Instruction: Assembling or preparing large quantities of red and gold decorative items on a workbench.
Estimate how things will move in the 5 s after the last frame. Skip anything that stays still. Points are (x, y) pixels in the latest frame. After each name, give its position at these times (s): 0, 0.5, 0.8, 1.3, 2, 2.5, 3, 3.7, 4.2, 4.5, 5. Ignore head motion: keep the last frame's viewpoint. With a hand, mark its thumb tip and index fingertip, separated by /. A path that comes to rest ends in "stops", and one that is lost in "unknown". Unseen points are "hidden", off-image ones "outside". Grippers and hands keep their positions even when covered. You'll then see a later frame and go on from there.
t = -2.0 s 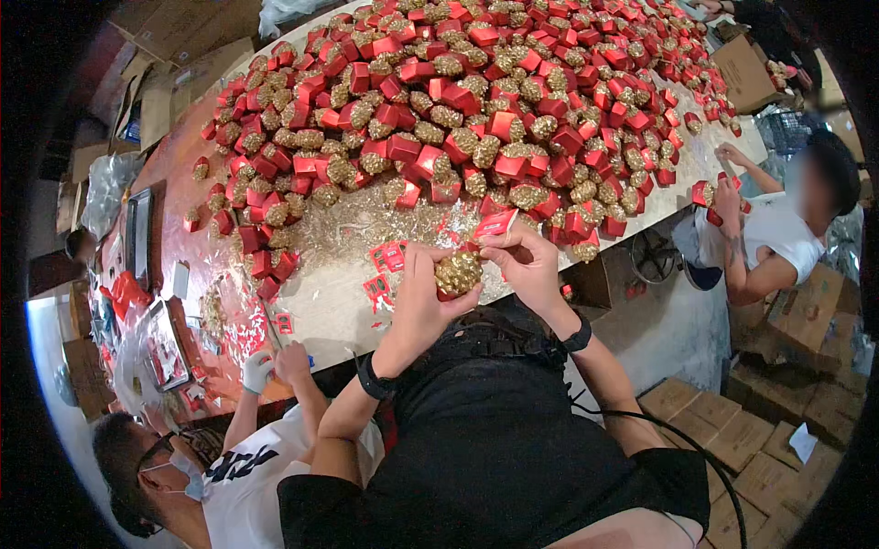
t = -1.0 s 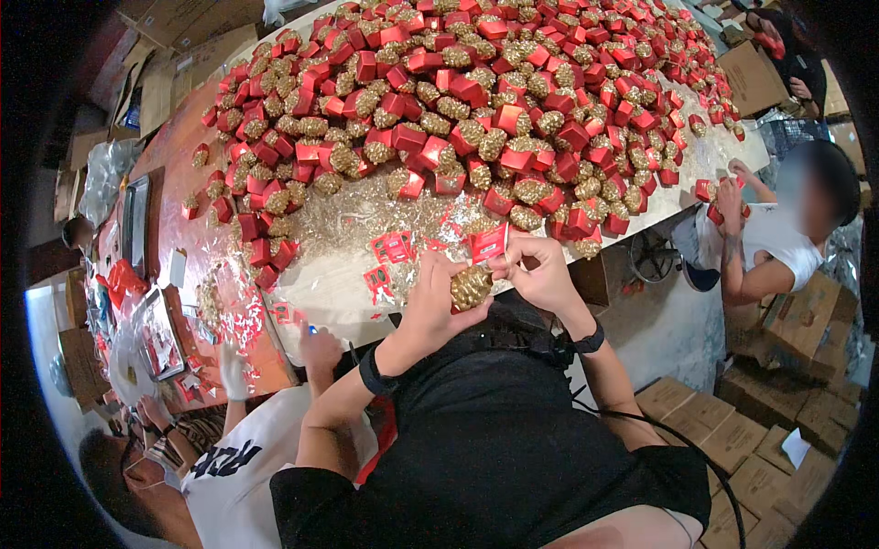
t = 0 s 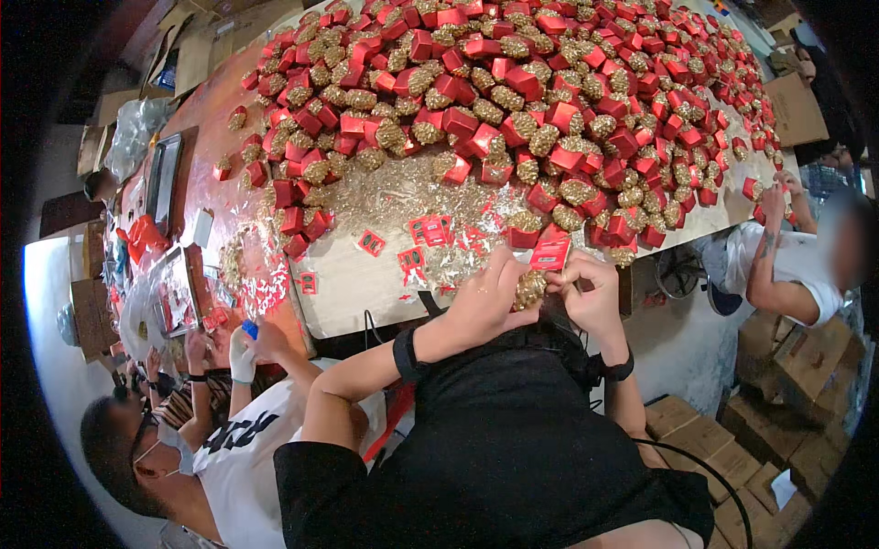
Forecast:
gold pineapple ornament in red pot: (526, 290) (623, 309) hidden hidden hidden hidden hidden hidden hidden hidden hidden
red paper tag: (549, 254) (639, 293) hidden hidden hidden hidden hidden hidden hidden hidden hidden
gold pineapple ornament in red pot: (523, 229) (523, 229) (523, 229) (523, 229) (524, 229) (524, 237) (520, 251) (526, 278) (610, 294) (602, 290) hidden
red paper tag: (372, 243) (370, 241) (363, 237) (524, 247) (591, 223) (607, 198) (564, 215) (562, 250) (651, 277) hidden hidden
red paper tag: hidden hidden hidden hidden (376, 265) (376, 265) (376, 265) (376, 265) (363, 254) (360, 252) (517, 248)
left hand: (532, 310)/(524, 268) (375, 242)/(354, 247) (373, 243)/(360, 245) (515, 247)/(507, 239) (527, 238)/(505, 207) (527, 253)/(517, 214) (536, 272)/(515, 229) (537, 301)/(529, 264) (406, 235)/(386, 229) (371, 253)/(350, 251) (512, 254)/(515, 223)
right hand: (557, 275)/(558, 283) (638, 318)/(641, 314) (585, 304)/(587, 297) (515, 266)/(505, 259) (576, 237)/(558, 237) (573, 224)/(569, 209) (554, 242)/(555, 233) (567, 272)/(555, 272) (638, 306)/(640, 298) (616, 327)/(623, 324) (514, 226)/(494, 225)

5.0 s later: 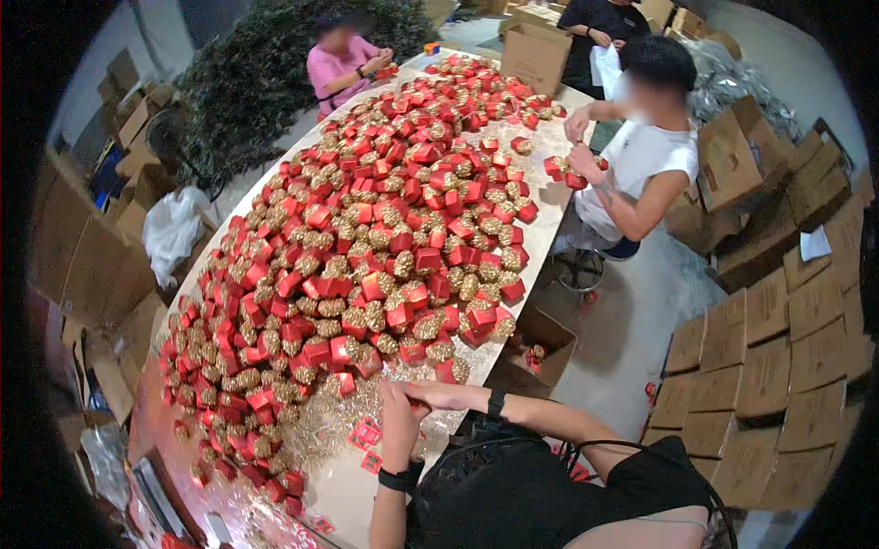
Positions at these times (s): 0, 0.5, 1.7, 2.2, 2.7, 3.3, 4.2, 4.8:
gold pineapple ornament in red pot: (452, 371) hidden (425, 376) (415, 398) (432, 412) (515, 359) hidden hidden
red paper tag: (415, 402) (450, 367) (452, 347) (437, 375) (442, 393) hidden hidden hidden
red paper tag: hidden hidden hidden hidden (323, 440) hidden (400, 390) (460, 360)
left hand: (421, 406)/(401, 387) (457, 388)/(434, 370) (445, 393)/(405, 359) (441, 408)/(392, 381) (450, 424)/(408, 397) (357, 418)/(337, 417) (406, 390)/(400, 383) (428, 337)/(433, 311)
right hand: (404, 388)/(395, 396) (452, 341)/(447, 352) (449, 355)/(445, 347) (443, 378)/(436, 371) (460, 387)/(450, 390) (532, 351)/(533, 347) (421, 398)/(428, 412) (468, 366)/(459, 366)

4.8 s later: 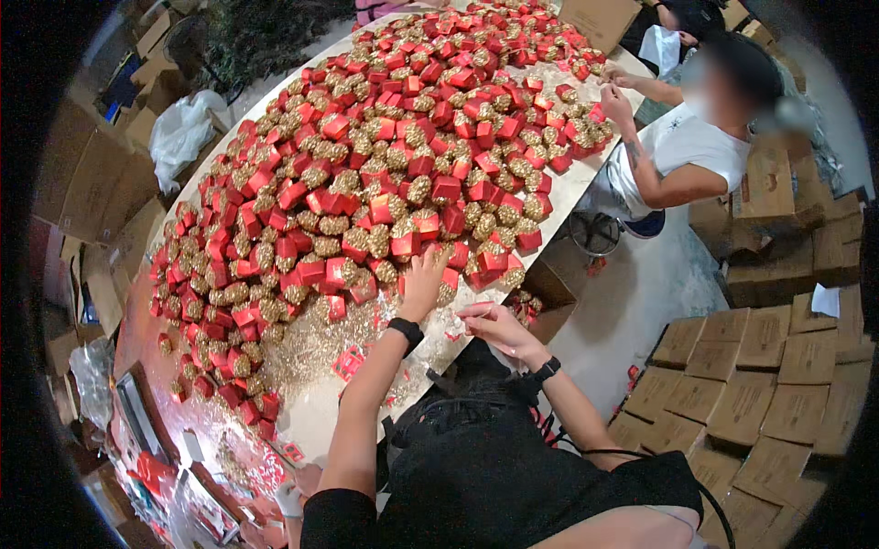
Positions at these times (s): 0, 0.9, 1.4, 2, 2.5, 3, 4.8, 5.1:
gold pineapple ornament in red pot: (444, 285) (379, 303) (399, 325) (413, 328) (421, 320) (422, 327) hidden hidden
red paper tag: (463, 314) (408, 304) (403, 306) (427, 304) (428, 297) (423, 303) hidden hidden
red paper tag: hidden hidden hidden hidden hidden hidden (492, 297) (507, 274)
left hand: (431, 277)/(441, 250) (391, 313)/(381, 285) (421, 329)/(380, 304) (430, 333)/(392, 313) (437, 326)/(396, 307) (438, 337)/(400, 315) (454, 294)/(451, 284) (458, 313)/(448, 285)
right hand: (469, 320)/(459, 317) (431, 303)/(426, 294) (423, 318)/(417, 307) (439, 315)/(431, 313) (444, 309)/(439, 306) (447, 318)/(442, 315) (495, 298)/(482, 303) (499, 291)/(487, 288)

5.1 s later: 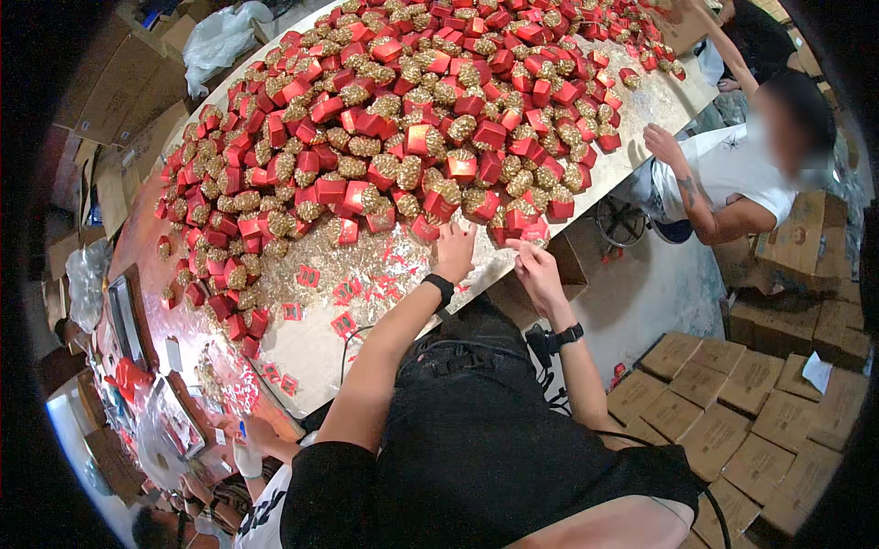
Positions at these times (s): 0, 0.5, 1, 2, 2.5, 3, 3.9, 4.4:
gold pineapple ornament in red pot: (430, 229) (440, 251) (426, 249) (499, 259) hidden hidden hidden hidden
red paper tag: (533, 233) (479, 217) (457, 230) (509, 237) hidden hidden hidden hidden
gold pineapple ornament in red pot: hidden hidden hidden (423, 228) (423, 228) (423, 228) (431, 239) (425, 262)
red paper tag: hidden hidden hidden (339, 294) (358, 291) (412, 303) (494, 237) (476, 213)
left hand: (470, 261)/(467, 231) (434, 231)/(434, 231) (427, 235)/(412, 235) (392, 261)/(380, 254) (367, 299)/(344, 281) (413, 314)/(413, 280) (441, 256)/(415, 224) (443, 279)/(405, 238)
right hand: (520, 248)/(508, 242) (478, 243)/(474, 235) (457, 242)/(457, 237) (528, 265)/(528, 261) (504, 282)/(507, 279) (421, 296)/(422, 291) (489, 244)/(480, 237) (448, 238)/(448, 231)

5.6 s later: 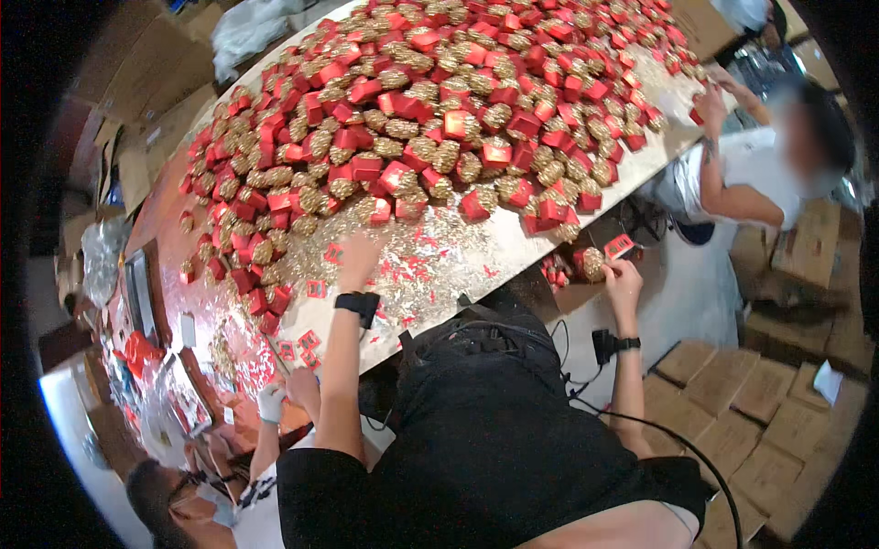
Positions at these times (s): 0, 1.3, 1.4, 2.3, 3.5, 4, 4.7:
gold pineapple ornament in red pot: (478, 203) (478, 203) (478, 203) (489, 209) (456, 247) (463, 248) (469, 274)
red paper tag: hidden (469, 240) (481, 239) (521, 187) (482, 205) (489, 204) (489, 233)
left hand: (382, 249)/(367, 235) (460, 232)/(457, 224) (473, 225)/(470, 218) (501, 232)/(482, 182) (476, 268)/(434, 216) (481, 265)/(435, 219) (469, 297)/(464, 244)
right hand: (606, 267)/(610, 263) (479, 250)/(462, 245) (486, 254)/(477, 258) (549, 188)/(535, 183) (483, 229)/(481, 218) (484, 224)/(488, 220) (495, 254)/(513, 253)

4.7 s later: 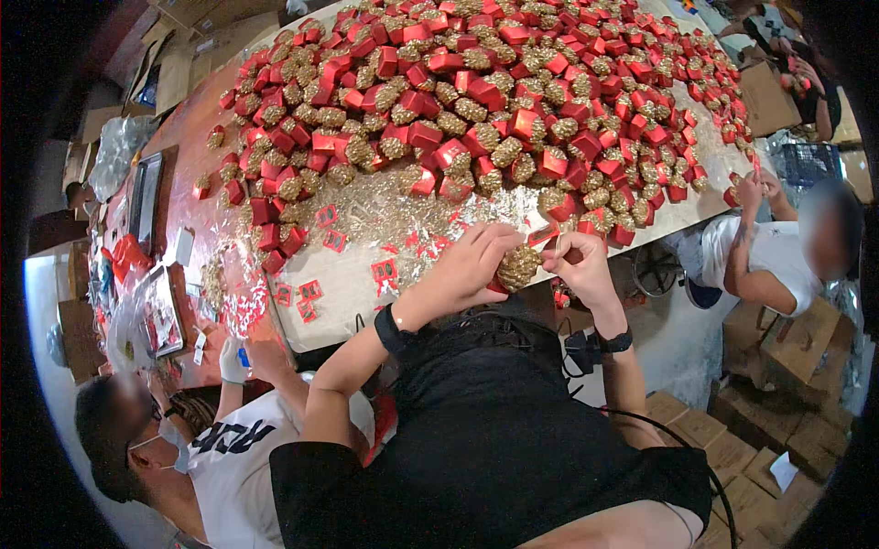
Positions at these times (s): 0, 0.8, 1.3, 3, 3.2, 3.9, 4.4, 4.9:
gold pineapple ornament in red pot: (556, 203) (556, 203) (556, 203) (487, 251) (496, 258) (597, 285) hidden hidden
red paper tag: (385, 270) (383, 270) (497, 228) (543, 215) (543, 224) (619, 264) hidden hidden
red paper tag: (335, 240) (335, 240) (335, 240) (335, 240) (335, 240) (333, 231) (369, 237) (447, 237)
left hand: (504, 291)/(521, 238) (388, 277)/(374, 262) (481, 221)/(486, 205) (494, 278)/(498, 218) (496, 287)/(509, 228) (352, 237)/(328, 233) (370, 240)/(363, 238) (437, 227)/(434, 229)
right hand: (542, 258)/(559, 262) (582, 314)/(590, 310) (487, 260)/(481, 270) (529, 232)/(526, 233) (531, 245)/(532, 247) (615, 292)/(616, 287) (523, 271)/(527, 264) (454, 235)/(455, 222)

